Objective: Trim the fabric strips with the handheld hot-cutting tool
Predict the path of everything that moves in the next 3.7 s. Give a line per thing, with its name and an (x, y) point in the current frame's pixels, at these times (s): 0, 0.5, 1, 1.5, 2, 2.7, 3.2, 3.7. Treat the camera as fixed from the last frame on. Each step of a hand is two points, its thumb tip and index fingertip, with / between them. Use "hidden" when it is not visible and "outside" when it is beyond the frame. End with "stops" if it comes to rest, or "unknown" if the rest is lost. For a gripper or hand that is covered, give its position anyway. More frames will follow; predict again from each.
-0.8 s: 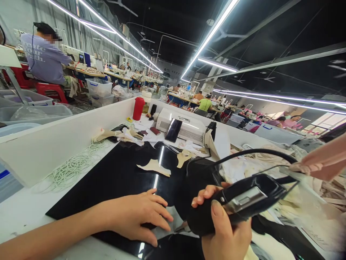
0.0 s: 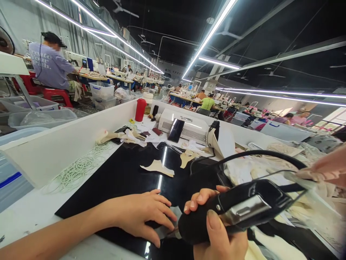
black handheld hot-cutting tool: (234, 211) (242, 210) (251, 214) (247, 212) (259, 219) (253, 194) (249, 179) (249, 179)
sheer grey-white fabric piece: (170, 225) (172, 224) (180, 229) (180, 230) (177, 228) (169, 219) (170, 209) (164, 178)
left hand: (164, 256)/(179, 240) (167, 255)/(176, 239) (170, 254)/(185, 235) (170, 256)/(186, 236) (170, 251)/(184, 237) (162, 215)/(167, 209) (167, 204)/(164, 205) (162, 179)/(159, 172)
right hand: (211, 202)/(218, 191) (218, 201)/(226, 190) (226, 205)/(237, 194) (223, 200)/(232, 193) (235, 208)/(246, 199) (246, 203)/(241, 194) unknown

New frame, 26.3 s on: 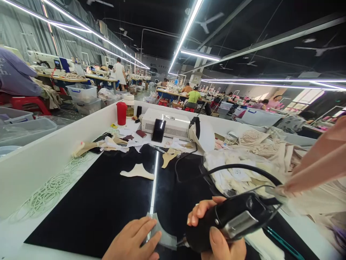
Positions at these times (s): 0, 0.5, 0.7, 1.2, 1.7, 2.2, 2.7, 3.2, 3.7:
black handheld hot-cutting tool: (228, 220) (231, 221) (232, 219) (224, 216) (225, 214) (225, 212) (224, 212) (228, 218) (214, 210)
left hand: (158, 251)/(158, 234) (160, 253)/(160, 232) (160, 257)/(161, 232) (162, 259)/(162, 232) (172, 250)/(172, 236) (166, 237)/(172, 236) (167, 238)/(173, 236) outside/(173, 236) (163, 252)/(166, 233)
right hand: (215, 221)/(214, 201) (214, 218)/(215, 201) (215, 216)/(215, 200) (209, 213)/(211, 198) (209, 210)/(212, 197) (210, 209)/(214, 196) (208, 209)/(211, 196) (211, 214)/(213, 201) (197, 211)/(204, 194)

